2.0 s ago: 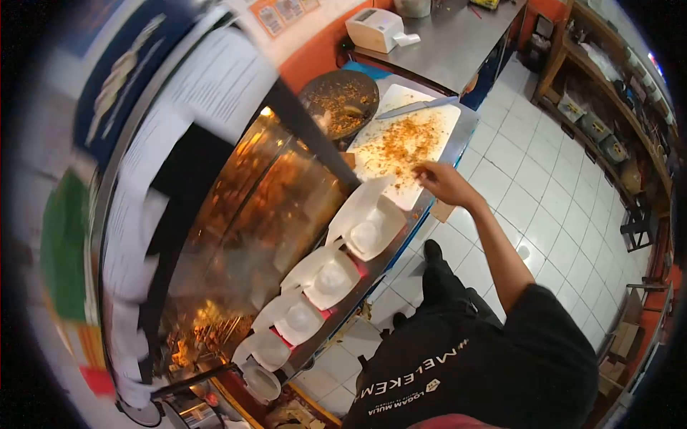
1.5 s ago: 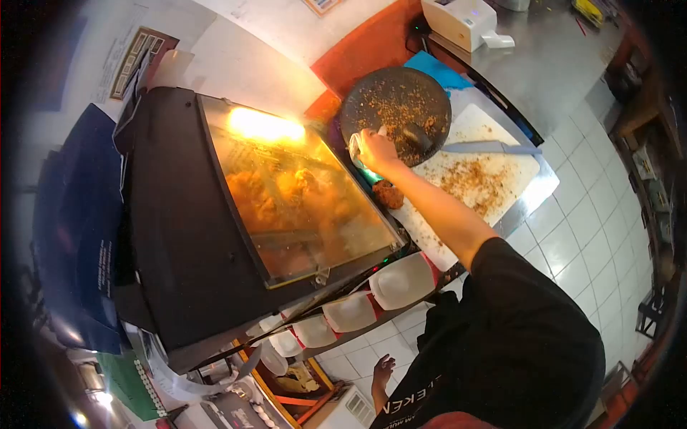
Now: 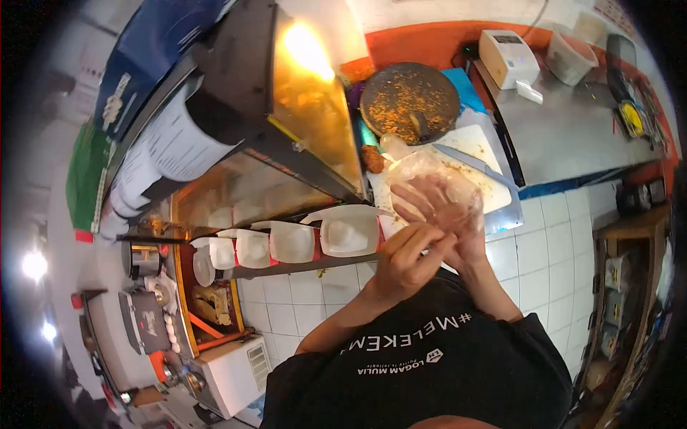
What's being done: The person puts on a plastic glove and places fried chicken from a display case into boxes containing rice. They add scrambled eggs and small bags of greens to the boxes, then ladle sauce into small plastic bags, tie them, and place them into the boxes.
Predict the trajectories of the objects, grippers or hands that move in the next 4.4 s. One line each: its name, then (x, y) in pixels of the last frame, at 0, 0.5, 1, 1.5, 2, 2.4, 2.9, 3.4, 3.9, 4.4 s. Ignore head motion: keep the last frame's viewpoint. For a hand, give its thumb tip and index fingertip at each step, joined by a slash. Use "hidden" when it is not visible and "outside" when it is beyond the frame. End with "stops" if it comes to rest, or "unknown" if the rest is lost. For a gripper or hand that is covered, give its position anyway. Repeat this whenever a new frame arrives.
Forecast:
sliding glass door: (268, 191) (268, 191) (250, 188) (190, 215) (182, 213) stops
fried chicken piece: hidden hidden hidden hidden hidden hidden (235, 160) (254, 251) (265, 244) (265, 244)
left hand: (442, 242)/(447, 235) (433, 280)/(430, 273) (268, 179)/(232, 171) (185, 219)/(159, 215) (219, 269)/(207, 257) (269, 302)/(265, 288) (264, 323)/(259, 314) (267, 319)/(263, 309) (271, 327)/(267, 319) (270, 326)/(266, 318)
right hand: (482, 191)/(429, 171) (397, 214)/(401, 155) (437, 179)/(424, 149) (299, 217)/(317, 183) (266, 209)/(270, 185) (234, 210)/(226, 199) (233, 185)/(232, 177) (248, 260)/(242, 248) (210, 201)/(197, 191) (213, 203)/(209, 187)

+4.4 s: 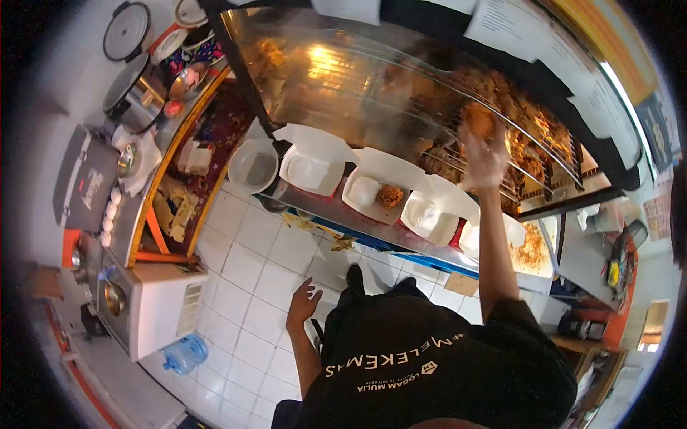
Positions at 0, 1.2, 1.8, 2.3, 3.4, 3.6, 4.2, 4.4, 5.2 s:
fried chicken piece: (478, 120) (326, 175) stops
fried chicken piece: hidden hidden (463, 88) (452, 216) (442, 227) stops
fried chicken piece: hidden hidden hidden hidden (455, 104) (466, 147) (487, 239) (486, 248) (486, 248)
left hand: (322, 292)/(310, 278) (315, 284)/(304, 271) (315, 316)/(304, 306) (323, 306)/(313, 296) (327, 300)/(318, 285) (329, 295)/(322, 281) (328, 300)/(331, 285) (332, 302)/(337, 287) (417, 216)/(409, 184)
right hand: (471, 131)/(482, 116) (473, 103)/(466, 94) (469, 112)/(470, 101) (446, 220)/(450, 213) (460, 126)/(453, 102) (473, 164)/(500, 142) (484, 252)/(500, 243) (427, 261)/(431, 253) (397, 218)/(412, 195)

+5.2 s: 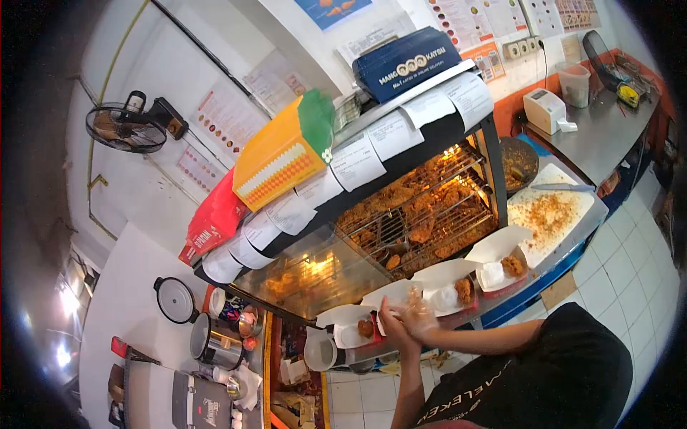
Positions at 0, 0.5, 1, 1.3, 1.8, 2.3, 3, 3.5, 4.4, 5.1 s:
white and red paper box with rice: (391, 305) (391, 305) (391, 305) (391, 305) (391, 305) (391, 305) (391, 305) (391, 305) (391, 305) (402, 314)
sliding glass door: (311, 277) (311, 277) (311, 277) (311, 277) (311, 277) (316, 273) (425, 219) (425, 225) stops
white paper order slip: (471, 100) (471, 100) (471, 100) (471, 100) (471, 100) (471, 100) (480, 105) (512, 147) (480, 196) hidden
left hand: (406, 312)/(382, 301) (453, 290)/(427, 272) (464, 351)/(441, 343) (458, 386)/(435, 382) (355, 267)/(330, 268) (361, 243)/(320, 248) (482, 209)/(460, 184) (443, 260)/(433, 246) (388, 322)/(377, 316) (377, 319)/(369, 317)
right hand: (403, 321)/(402, 300) (473, 277)/(465, 264) (530, 104)/(527, 95) (495, 193)/(493, 190) (539, 212)/(535, 210) (593, 161)/(589, 158) (494, 92)/(483, 80) (536, 149)/(527, 124) (506, 207)/(499, 195) (474, 289)/(482, 283)

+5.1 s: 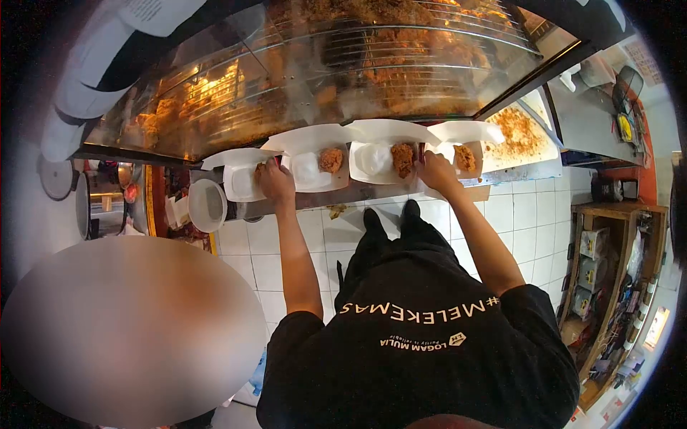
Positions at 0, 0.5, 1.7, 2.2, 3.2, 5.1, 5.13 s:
white and red paper box with rice: (246, 178) (255, 176) (472, 194) (590, 141) (598, 95) stops
white and red paper box with rice: (318, 165) (321, 166) (528, 192) (601, 159) (607, 102) stops
white and red paper box with rice: (383, 158) (383, 160) (595, 233) (615, 244) (607, 122) stops
white and red paper box with rice: (459, 156) (455, 165) (606, 244) (617, 277) (614, 132) stops
fried chicken piece: (331, 160) (333, 160) (531, 190) (599, 163) (607, 102) stops
fried chicken piece: (267, 174) (268, 174) hidden hidden (597, 96) stops
fried chicken piece: (401, 159) (402, 159) (590, 235) (613, 251) (606, 124) stops
fried chicken piece: (465, 159) (459, 168) (611, 248) (624, 276) (615, 133) stops
left hand: (282, 166)/(272, 162) (289, 164)/(285, 168) (494, 183)/(483, 179) (594, 142)/(591, 139) (614, 95)/(609, 90) (613, 193)/(611, 196) (609, 204)/(606, 206)
right hand: (418, 165)/(427, 161) (410, 167)/(419, 162) (598, 249)/(597, 247) (616, 269)/(615, 270) (612, 133)/(609, 130) (631, 107)/(631, 107) (629, 103)/(629, 102)

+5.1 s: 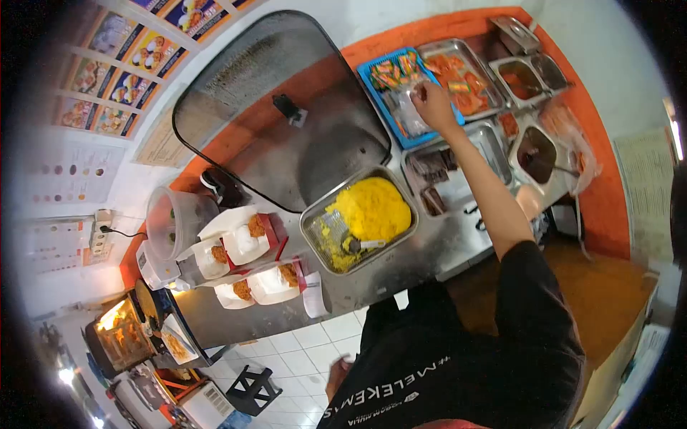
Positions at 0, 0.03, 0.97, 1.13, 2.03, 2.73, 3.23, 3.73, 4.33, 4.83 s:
orange and green sauce sachet: hidden hidden (402, 60) (411, 51) (272, 247) (251, 253) stops
orange and green sauce sachet: hidden hidden hidden (410, 57) (219, 273) (226, 267) stops
metal serving spoon: (359, 246) (359, 246) (359, 246) (359, 246) (359, 246) (356, 246) (346, 241) (344, 250) (337, 260) (348, 255)
left hand: (345, 361)/(348, 360) (352, 369)/(353, 367) (368, 377)/(363, 374) (366, 371)/(360, 367) (203, 293)/(202, 289) (238, 308)/(236, 299) (326, 302)/(320, 279) (343, 288)/(322, 263) stops
right hand: (413, 96)/(417, 91) (406, 85)/(412, 78) (404, 55)/(404, 51) (414, 50)/(416, 47) (256, 264)/(250, 250) (369, 253)/(367, 247) (357, 255)/(358, 253) (350, 262)/(351, 261) (343, 276)/(342, 274) (357, 250)/(358, 250)

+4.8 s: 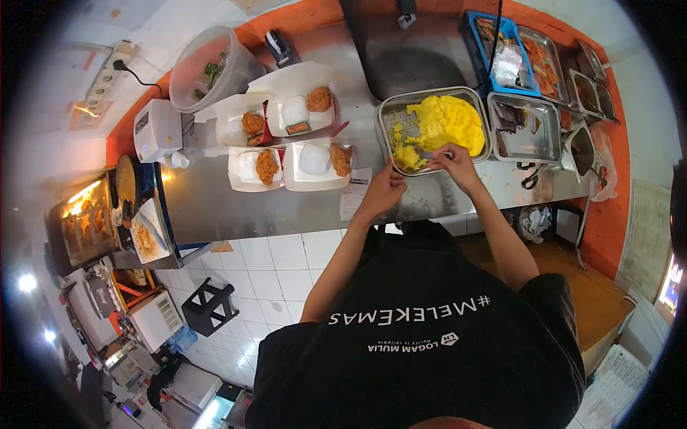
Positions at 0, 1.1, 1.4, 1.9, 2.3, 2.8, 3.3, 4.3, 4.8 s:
metal serving spoon: (416, 159) (336, 176) (316, 117) (317, 93) (436, 102) (416, 120) (425, 115) (409, 162) (431, 136)
scoop of scrambled egg: (406, 157) (341, 166) (323, 106) (319, 121) stops
left hand: (404, 186)/(388, 155) (296, 198)/(299, 194) (294, 200)/(296, 194) (300, 207)/(298, 196) (379, 199)/(377, 180) (403, 178)/(388, 155) (404, 178)/(386, 156) (406, 176)/(390, 153) (404, 191)/(390, 163)
right hand: (435, 154)/(433, 155) (354, 176)/(354, 174) (338, 118)/(338, 116) (329, 96)/(330, 96) (443, 110)/(441, 113) (425, 138)/(421, 132) (436, 140)/(427, 130) (423, 172)/(418, 166) (451, 139)/(445, 136)

